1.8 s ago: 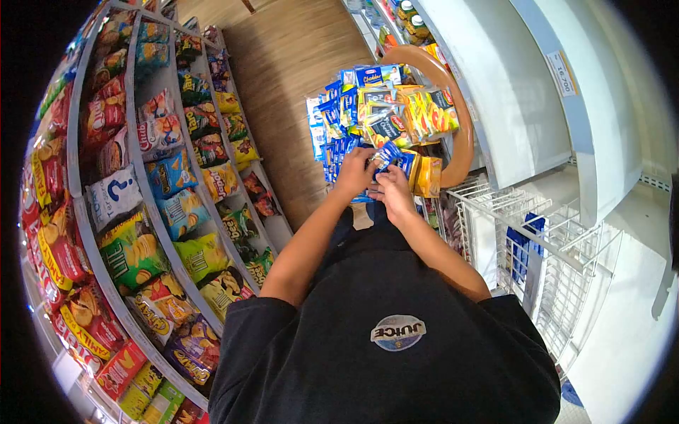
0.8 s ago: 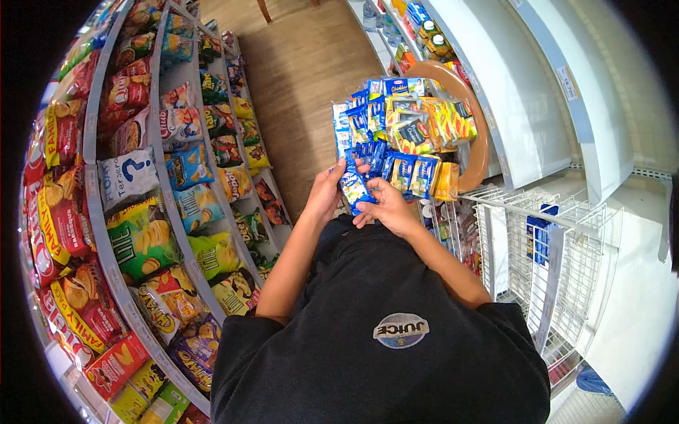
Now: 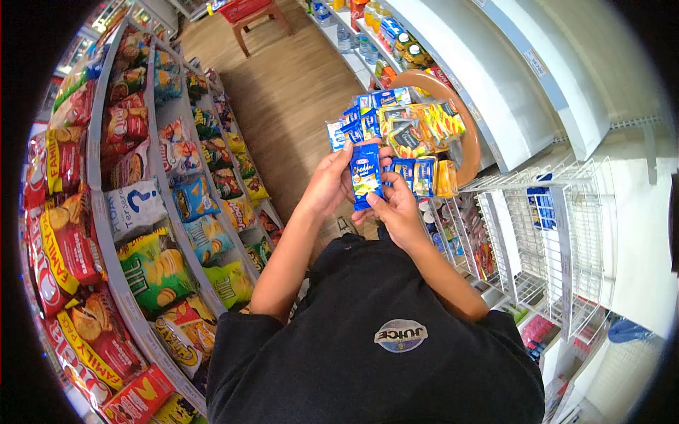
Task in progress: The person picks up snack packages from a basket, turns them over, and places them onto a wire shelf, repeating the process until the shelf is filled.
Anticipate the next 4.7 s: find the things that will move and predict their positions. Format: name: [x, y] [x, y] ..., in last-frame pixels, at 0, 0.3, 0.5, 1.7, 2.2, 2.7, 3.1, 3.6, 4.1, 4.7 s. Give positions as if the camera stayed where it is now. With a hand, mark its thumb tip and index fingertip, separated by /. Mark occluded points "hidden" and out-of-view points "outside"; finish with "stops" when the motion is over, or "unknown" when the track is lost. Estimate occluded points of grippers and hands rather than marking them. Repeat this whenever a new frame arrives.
small blue Kraft Cheddar packets: [366, 177] [379, 182] [398, 184] [443, 172] [451, 152] [570, 214] [575, 225] [569, 222] [569, 217] [561, 202]
left hand: [347, 137]/[377, 138] [358, 141]/[390, 147] [377, 151]/[401, 159] [442, 142]/[444, 148] [451, 116]/[456, 128] [571, 198]/[581, 191] [576, 201]/[579, 207] [571, 200]/[567, 204] [574, 200]/[572, 209] [555, 160]/[556, 161]
right hand: [370, 192]/[374, 175] [381, 203]/[388, 184] [402, 205]/[409, 185] [452, 190]/[450, 171] [456, 170]/[460, 154] [567, 235]/[578, 225] [579, 237]/[585, 227] [571, 240]/[568, 228] [583, 226]/[577, 219] [567, 217]/[563, 211]

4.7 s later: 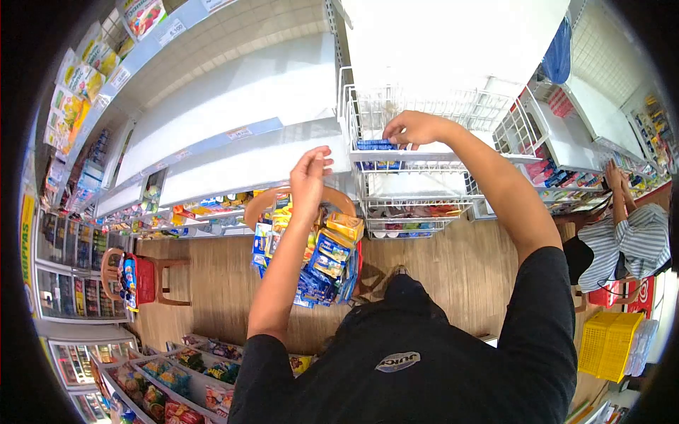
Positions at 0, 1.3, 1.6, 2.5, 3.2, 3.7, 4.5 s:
small blue Kraft Cheddar packets: [373, 144] [377, 141] [378, 139] [403, 148] [384, 137] [385, 136] [373, 141]
left hand: [321, 151]/[327, 145] [345, 156]/[345, 150] [342, 159]/[342, 152] [392, 142]/[396, 137] [391, 124]/[396, 125] [382, 124]/[390, 118] [360, 168]/[346, 159]
right hand: [392, 139]/[388, 138] [394, 143]/[380, 137] [396, 142]/[382, 137] [402, 143]/[385, 134] [398, 144]/[388, 135] [401, 138]/[390, 128] [403, 148]/[395, 145]

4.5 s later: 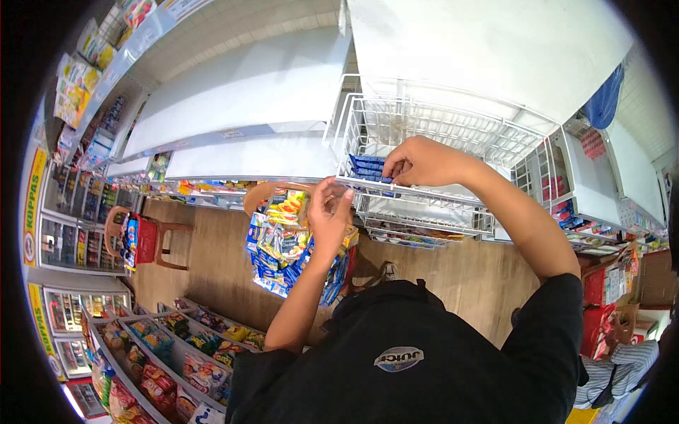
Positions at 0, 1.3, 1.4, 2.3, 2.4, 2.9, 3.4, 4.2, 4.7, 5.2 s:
blue Kraft Cheddar pack: hidden hidden hidden hidden hidden [265, 259] [265, 259] [265, 259] [266, 260] [250, 274]
left hand: [349, 191]/[337, 178] [330, 202]/[322, 193] [329, 203]/[322, 194] [323, 243]/[325, 238] [326, 259]/[330, 256] [296, 317]/[300, 313] [268, 306]/[273, 304] [253, 256]/[250, 247] [251, 253]/[249, 250] [229, 274]/[230, 273]
right hand: [397, 181]/[390, 175] [398, 177]/[397, 165] [400, 178]/[398, 165] [387, 220]/[375, 208] [349, 261]/[340, 256] [344, 271]/[345, 273] [307, 292]/[309, 295] [263, 273]/[272, 268] [264, 266]/[270, 267] [251, 266]/[254, 262]

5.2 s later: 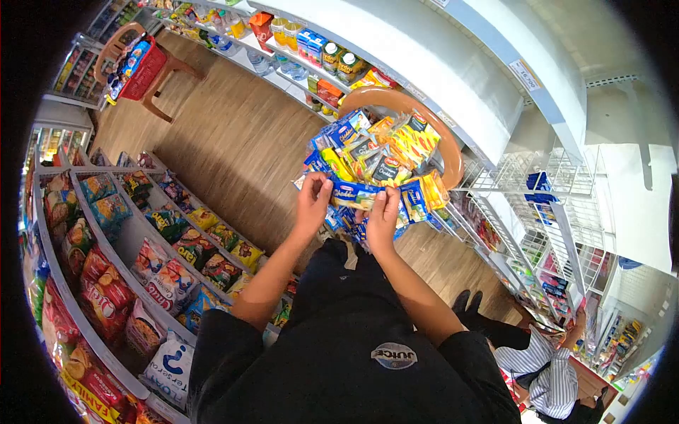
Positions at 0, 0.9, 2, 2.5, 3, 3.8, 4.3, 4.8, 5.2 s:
blue Kraft Cheddar pack: [356, 195] [368, 231] [393, 251] [385, 290] [431, 292] [580, 292] [601, 263] [571, 236] [552, 238]
left hand: [329, 180]/[328, 179] [329, 208]/[370, 206] [362, 280]/[385, 254] [360, 328]/[377, 300] [416, 316]/[426, 298] [595, 305]/[594, 290] [615, 274]/[616, 259] [577, 237]/[582, 231] [567, 230]/[564, 229]
right hand: [379, 191]/[378, 186] [412, 219]/[393, 221] [418, 213]/[402, 227] [410, 266]/[397, 279] [468, 286]/[454, 284] [604, 308]/[598, 298] [619, 284]/[615, 275] [585, 255]/[586, 253] [572, 256]/[571, 249]

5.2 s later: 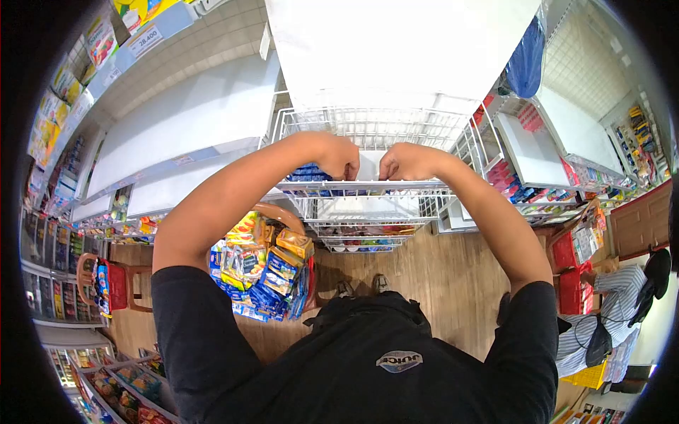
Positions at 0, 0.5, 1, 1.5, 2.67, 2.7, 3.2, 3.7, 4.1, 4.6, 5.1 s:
blue Kraft Cheddar pack: [282, 267] [282, 267] [282, 267] [282, 267] [282, 267] [282, 267] [281, 262] [277, 267] [255, 295] [244, 317] [273, 305]
left hand: [337, 178]/[348, 177] [338, 178]/[354, 176] [358, 141]/[365, 125] [314, 300]/[313, 294] [257, 305]/[254, 301] [255, 298]/[252, 294] [264, 265]/[259, 257] [252, 262]/[249, 261] [222, 302]/[234, 287] [218, 337]/[219, 318] [235, 321]/[246, 301]
right hand: [392, 183]/[386, 178] [394, 184]/[380, 176] [398, 144]/[386, 141] [358, 263]/[355, 266] [284, 278]/[293, 279] [284, 277]/[293, 278] [284, 271]/[289, 276] [282, 268]/[284, 272] [246, 276]/[247, 279] [232, 297]/[236, 304] [271, 290]/[270, 297]

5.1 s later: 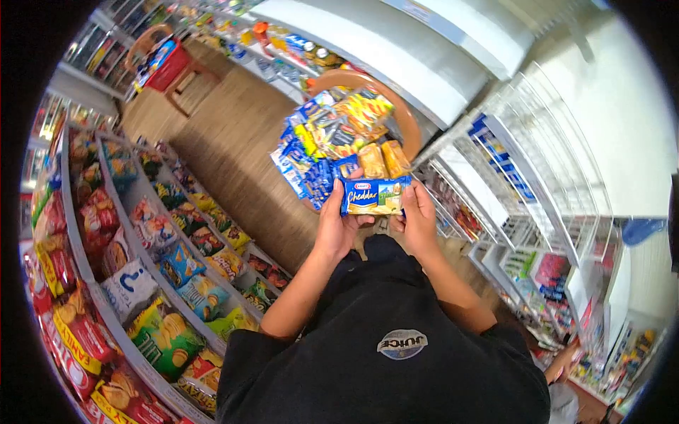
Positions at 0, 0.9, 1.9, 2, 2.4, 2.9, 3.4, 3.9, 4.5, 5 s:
blue Kraft Cheddar pack: [375, 197] [566, 193] [516, 173] stops
left hand: [335, 180]/[360, 171] [592, 191]/[586, 181] [528, 162]/[531, 162] [528, 162]/[529, 162] [530, 166]/[529, 164] [539, 172]/[541, 167] [532, 197]/[538, 196] [300, 306]/[301, 306] [299, 215]/[300, 210] [343, 164]/[337, 154]
right hand: [408, 185]/[397, 190] [603, 230]/[599, 219] [542, 197]/[539, 187] [543, 198]/[539, 188] [545, 196]/[539, 187] [548, 189]/[540, 181] [562, 248]/[552, 236] [445, 289]/[444, 292] [378, 210]/[376, 210] [359, 181]/[356, 187]

